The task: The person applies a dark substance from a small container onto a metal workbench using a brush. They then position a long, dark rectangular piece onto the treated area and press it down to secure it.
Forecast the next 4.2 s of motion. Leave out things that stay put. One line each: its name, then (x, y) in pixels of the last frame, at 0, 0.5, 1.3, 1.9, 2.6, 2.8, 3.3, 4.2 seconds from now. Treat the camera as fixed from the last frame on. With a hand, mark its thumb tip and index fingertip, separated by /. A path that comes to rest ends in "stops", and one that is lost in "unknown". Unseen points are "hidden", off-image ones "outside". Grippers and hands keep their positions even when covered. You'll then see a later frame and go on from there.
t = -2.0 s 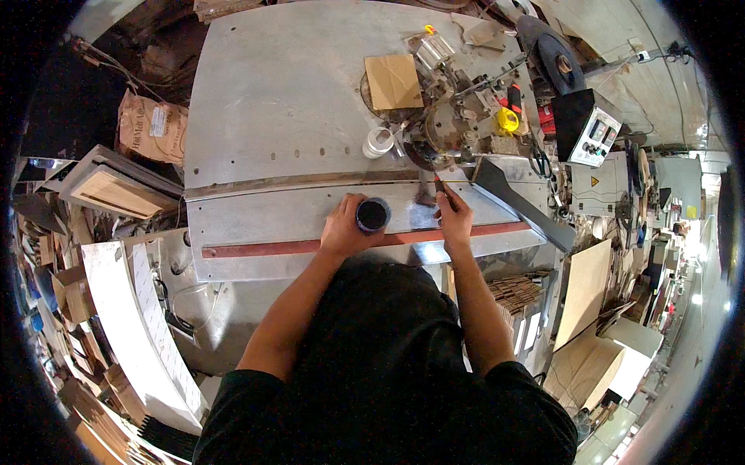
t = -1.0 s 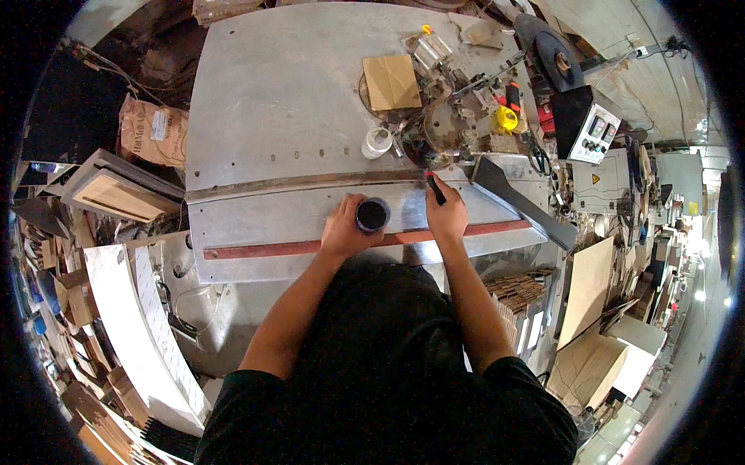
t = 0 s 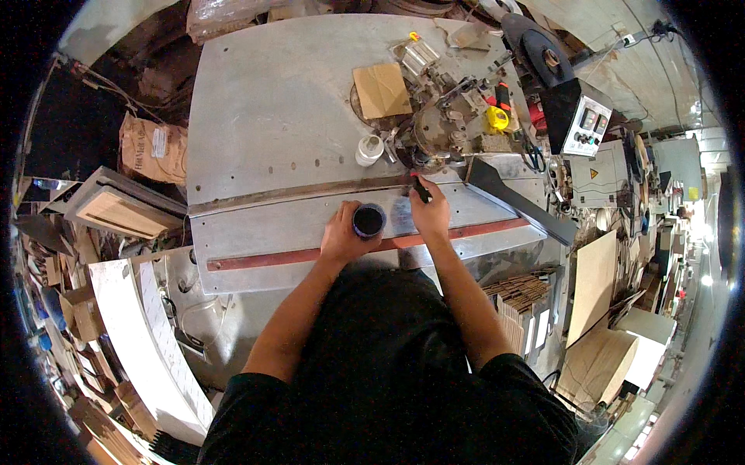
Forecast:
red and black utility knife: (417, 183) (426, 191) (424, 184) (429, 195) (422, 180) (426, 181) (431, 190) (425, 183)
right hand: (413, 191)/(421, 176) (421, 202)/(428, 189) (419, 193)/(428, 178) (425, 208)/(433, 194) (417, 187)/(425, 175) (420, 190)/(427, 178) (424, 199)/(432, 185) (422, 193)/(429, 177)

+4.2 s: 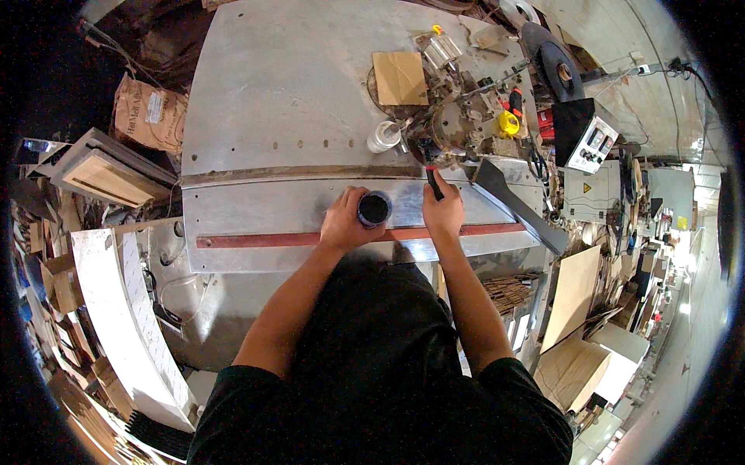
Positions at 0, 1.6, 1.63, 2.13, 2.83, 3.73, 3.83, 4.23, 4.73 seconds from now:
blue plastic cup of dark granules: (374, 208) (373, 208) (373, 208) (373, 208) (373, 209) (289, 156) stops
left hand: (383, 222)/(367, 191) (383, 222)/(367, 190) (383, 222)/(366, 190) (383, 222)/(367, 191) (381, 224)/(366, 191) (307, 165)/(284, 130) (307, 167)/(283, 131) stops
right hand: (427, 186)/(436, 170) (436, 178)/(429, 175) (435, 178)/(428, 176) (436, 173)/(427, 173) (437, 175)/(427, 174) (425, 199)/(432, 179) (424, 196)/(431, 177) (431, 195)/(440, 179) (425, 202)/(434, 184)

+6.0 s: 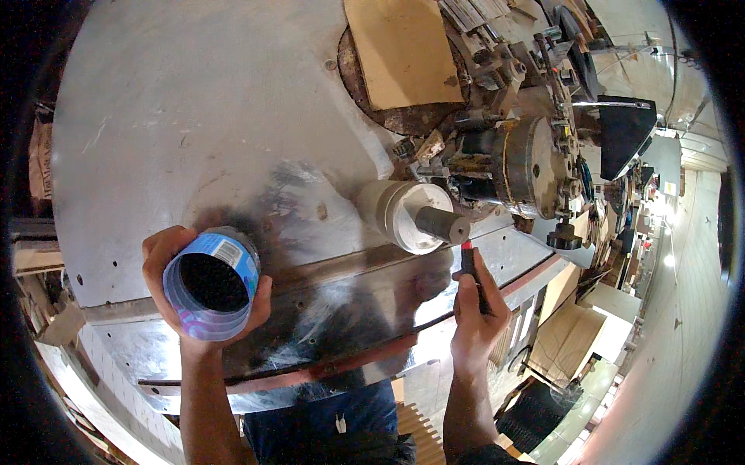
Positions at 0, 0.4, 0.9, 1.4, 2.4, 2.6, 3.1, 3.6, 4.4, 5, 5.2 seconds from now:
blue plastic cup of dark granules: (212, 284) (208, 283) (207, 283) (209, 284) (227, 251) (234, 247) (235, 255) (241, 271) (240, 278) stops
red and black utility knife: (468, 256) (467, 246) (456, 250) (458, 248) (677, 247) (666, 160) (606, 75) (518, 54) (477, 93) (470, 94) (467, 94)
left hand: (259, 279)/(182, 232) (252, 277)/(180, 234) (253, 278)/(174, 233) (256, 280)/(176, 233) (264, 254)/(200, 218) (264, 250)/(203, 214) (272, 261)/(200, 220) (279, 268)/(203, 231) (256, 263)/(201, 234) unknown
right hand: (461, 282)/(474, 255) (451, 271)/(471, 245) (439, 276)/(464, 245) (431, 282)/(466, 249) (673, 323)/(679, 252) (703, 208)/(670, 152) (642, 88)/(621, 75) (551, 38)/(530, 34) (508, 71)/(482, 72) (494, 71)/(489, 64) (492, 70)/(485, 67)

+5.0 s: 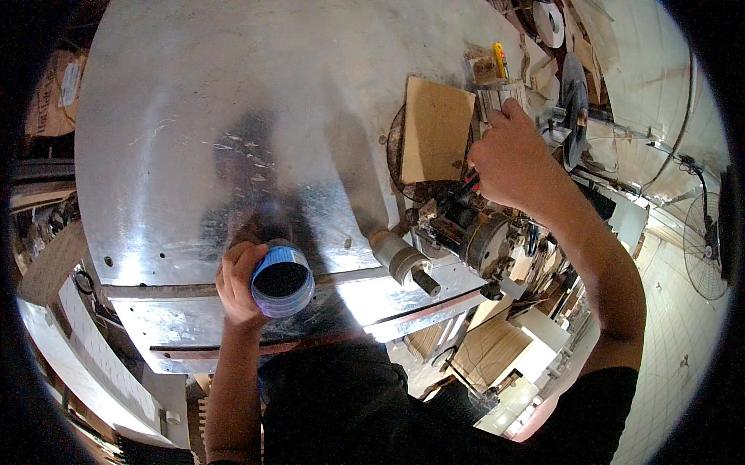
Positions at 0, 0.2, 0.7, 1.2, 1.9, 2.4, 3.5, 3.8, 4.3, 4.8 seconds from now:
red and black utility knife: (468, 183) (466, 183) (462, 184) (466, 182) (466, 188) (463, 196) (478, 204) stops
right hand: (492, 173)/(490, 165) (490, 174)/(487, 167) (485, 174)/(483, 167) (486, 174)/(486, 167) (484, 181)/(486, 175) (478, 189)/(483, 184) (497, 200)/(497, 194) (496, 195)/(495, 187) stops

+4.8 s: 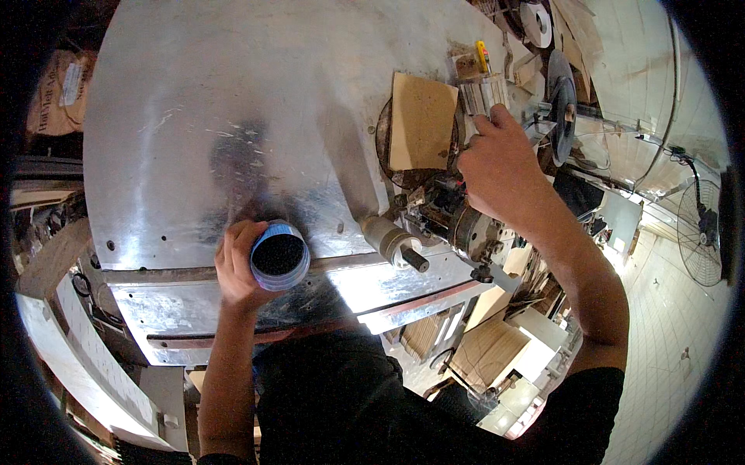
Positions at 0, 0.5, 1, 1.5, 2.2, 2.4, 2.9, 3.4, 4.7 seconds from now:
blue plastic cup of dark granules: (279, 256) (277, 246) (278, 225) (267, 211) (273, 214) (272, 214) (271, 215) (273, 216) (267, 201)
red and black utility knife: (462, 185) (488, 193) (487, 325) (412, 297) (406, 265) (406, 257) (412, 247) (416, 248) (423, 268)
left hand: (293, 253)/(259, 222) (295, 250)/(260, 214) (297, 232)/(264, 202) (289, 221)/(252, 190) (294, 223)/(258, 192) (292, 222)/(258, 191) (293, 225)/(258, 193) (293, 224)/(260, 193) (289, 214)/(244, 179)
right hand: (478, 178)/(481, 169) (521, 190)/(507, 172) (504, 335)/(500, 317) (418, 309)/(396, 295) (404, 280)/(401, 267) (404, 272)/(399, 261) (405, 262)/(404, 252) (408, 264)/(418, 253) (420, 288)/(435, 274)

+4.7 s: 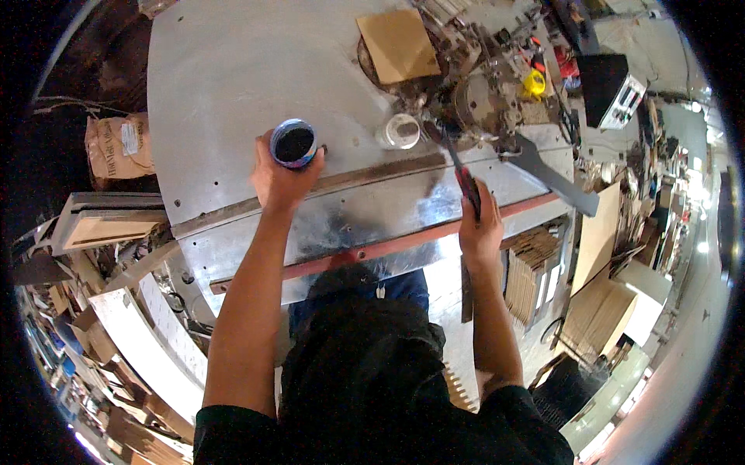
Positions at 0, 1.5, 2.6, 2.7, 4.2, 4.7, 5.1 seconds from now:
blue plastic cup of dark granules: (293, 143) (232, 108) (232, 109) (232, 109) (223, 116) stops
red and black utility knife: (463, 178) (461, 158) (642, 33) (634, 29) (467, 48) (451, 53) (441, 57)
left hand: (314, 149)/(272, 132) (261, 104)/(215, 110) (249, 106)/(208, 112) (249, 106)/(208, 112) (247, 106)/(202, 117) stops
right hand: (468, 201)/(478, 182) (464, 180)/(472, 160) (664, 76)/(651, 33) (656, 68)/(640, 25) (487, 29)/(462, 33) (464, 30)/(444, 42) (453, 31)/(433, 43)

